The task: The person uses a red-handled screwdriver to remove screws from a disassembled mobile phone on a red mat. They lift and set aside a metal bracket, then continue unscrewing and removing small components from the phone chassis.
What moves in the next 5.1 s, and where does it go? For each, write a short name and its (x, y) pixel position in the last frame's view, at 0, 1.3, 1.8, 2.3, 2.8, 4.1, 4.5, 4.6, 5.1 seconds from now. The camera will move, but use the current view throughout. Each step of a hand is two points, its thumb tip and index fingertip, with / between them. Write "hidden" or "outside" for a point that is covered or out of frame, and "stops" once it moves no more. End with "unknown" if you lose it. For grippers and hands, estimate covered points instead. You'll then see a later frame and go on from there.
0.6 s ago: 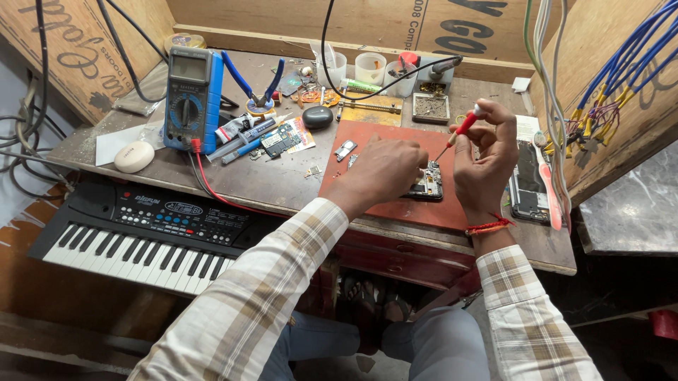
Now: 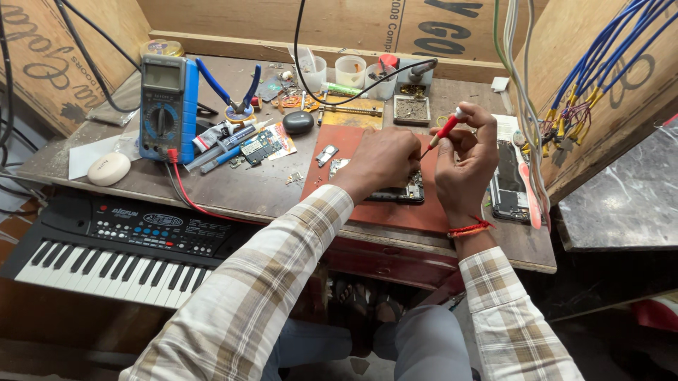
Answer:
red-handled screwdriver: (445, 128) (469, 128) (468, 130) (468, 129) (469, 128) (468, 129) (467, 129) (467, 130) (467, 135)
left hand: (414, 165)/(412, 160) (378, 141)/(370, 140) (313, 181)/(311, 177) (313, 180)/(312, 179) (328, 183)/(327, 154) (358, 197)/(347, 178) outside/(383, 373) (413, 370)/(371, 356) (360, 206)/(293, 146)
right hand: (444, 141)/(461, 106) (467, 140)/(494, 111) stops

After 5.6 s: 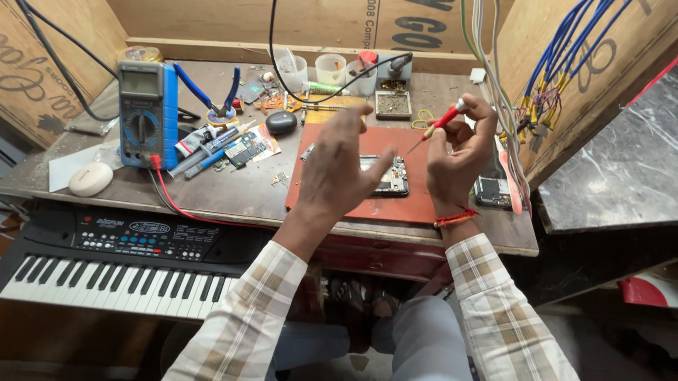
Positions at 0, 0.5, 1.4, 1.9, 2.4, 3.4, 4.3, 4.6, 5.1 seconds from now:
red-handled screwdriver: (442, 121) (443, 124) (439, 137) (441, 133) (445, 133) (424, 127) stops
left hand: (392, 154)/(368, 126) (388, 200)/(385, 158) (389, 200)/(394, 170) (370, 203)/(353, 135) (357, 198)/(357, 139) (319, 196)/(316, 135) (305, 203)/(294, 182) (338, 194)/(318, 140) (348, 193)/(331, 135)
right hand: (441, 130)/(464, 98) (434, 128)/(464, 104) (433, 133)/(455, 112) (436, 132)/(459, 112) (438, 130)/(464, 110) (419, 126)/(438, 102) stops

